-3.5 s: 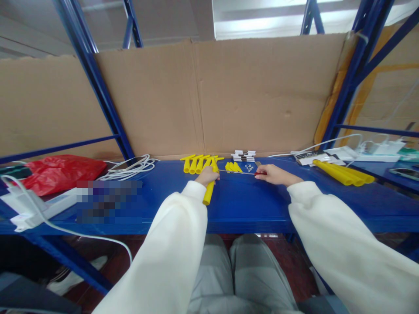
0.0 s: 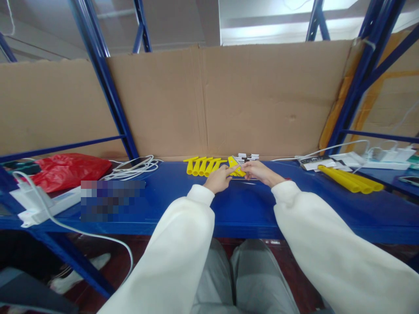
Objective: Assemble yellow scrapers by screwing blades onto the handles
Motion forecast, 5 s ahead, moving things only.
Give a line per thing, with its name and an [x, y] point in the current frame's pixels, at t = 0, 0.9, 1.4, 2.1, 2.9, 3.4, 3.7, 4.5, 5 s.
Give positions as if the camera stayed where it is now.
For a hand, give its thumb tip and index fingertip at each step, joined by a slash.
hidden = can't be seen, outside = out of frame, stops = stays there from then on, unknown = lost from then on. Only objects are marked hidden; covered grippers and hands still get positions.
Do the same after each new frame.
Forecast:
yellow scraper handle: [230, 170] [221, 184] [221, 185] [221, 182] [223, 183] [223, 184] [225, 184] [217, 179] [217, 181]
left hand: [230, 177]/[238, 165] [230, 171]/[229, 160] [232, 172]/[229, 160] [229, 170]/[225, 159] [235, 173]/[235, 162] [236, 173]/[238, 161] [238, 173]/[240, 161] [223, 167]/[219, 158] [222, 169]/[217, 160]
right hand: [240, 171]/[240, 170] [260, 169]/[256, 171] [256, 170]/[253, 172] [255, 173]/[253, 176] [237, 164]/[238, 167] [237, 163]/[239, 162] [237, 164]/[238, 165] [259, 176]/[262, 176] [263, 185]/[265, 181]

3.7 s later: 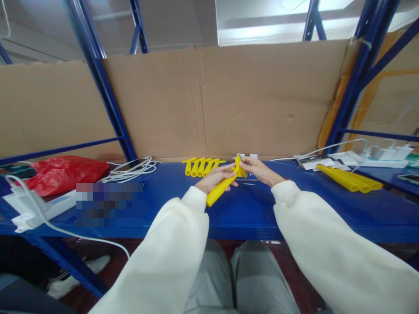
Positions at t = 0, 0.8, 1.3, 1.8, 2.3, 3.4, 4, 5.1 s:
yellow scraper handle: [223, 185] [216, 180] [215, 181] [215, 181] [215, 183] [215, 183] [215, 183] [212, 184]
red-handled screwdriver: [272, 181] [272, 181] [266, 180] [266, 178] [263, 169] stops
left hand: [236, 173]/[239, 161] [222, 168]/[218, 159] [220, 170]/[216, 161] [222, 169]/[217, 161] [222, 170]/[218, 160] [223, 171]/[219, 162] [223, 172]/[219, 162] [220, 172]/[216, 162]
right hand: [236, 164]/[237, 165] [258, 176]/[261, 176] [262, 185]/[264, 182] [261, 183]/[264, 180] [258, 172]/[262, 171] [261, 172]/[263, 170] [260, 172]/[262, 170] [254, 173]/[262, 177]

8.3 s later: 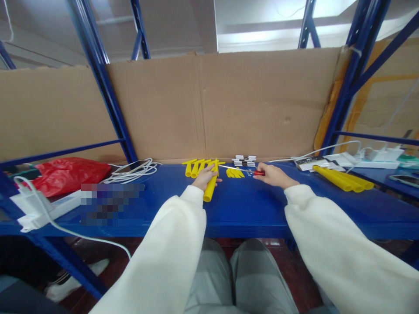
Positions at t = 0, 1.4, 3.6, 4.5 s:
red-handled screwdriver: [256, 173] [256, 173] [267, 179] [269, 180]
right hand: [254, 175]/[257, 174] [250, 175]/[257, 178] [265, 182]/[268, 181] [261, 169]/[262, 170]

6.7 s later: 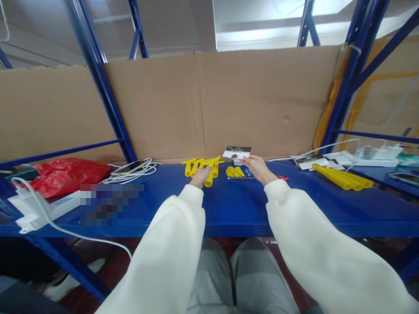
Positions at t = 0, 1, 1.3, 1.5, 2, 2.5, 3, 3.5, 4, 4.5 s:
yellow scraper handle: [212, 175] [221, 167] [224, 171] [224, 172] [232, 179] [235, 181] [233, 181] [235, 179] [235, 181] [239, 185]
black and white card sleeve: [237, 153] [220, 161] [220, 162] [219, 163] [221, 159] [225, 156] [227, 156] [227, 158] [228, 160] [230, 161]
right hand: [241, 158]/[242, 157] [228, 163]/[232, 166] [228, 164]/[230, 166] [228, 164]/[230, 166] [231, 163]/[232, 164] [235, 159]/[236, 160] [236, 158]/[239, 161] [234, 160]/[239, 158] [227, 169]/[237, 160] [230, 175]/[226, 167]

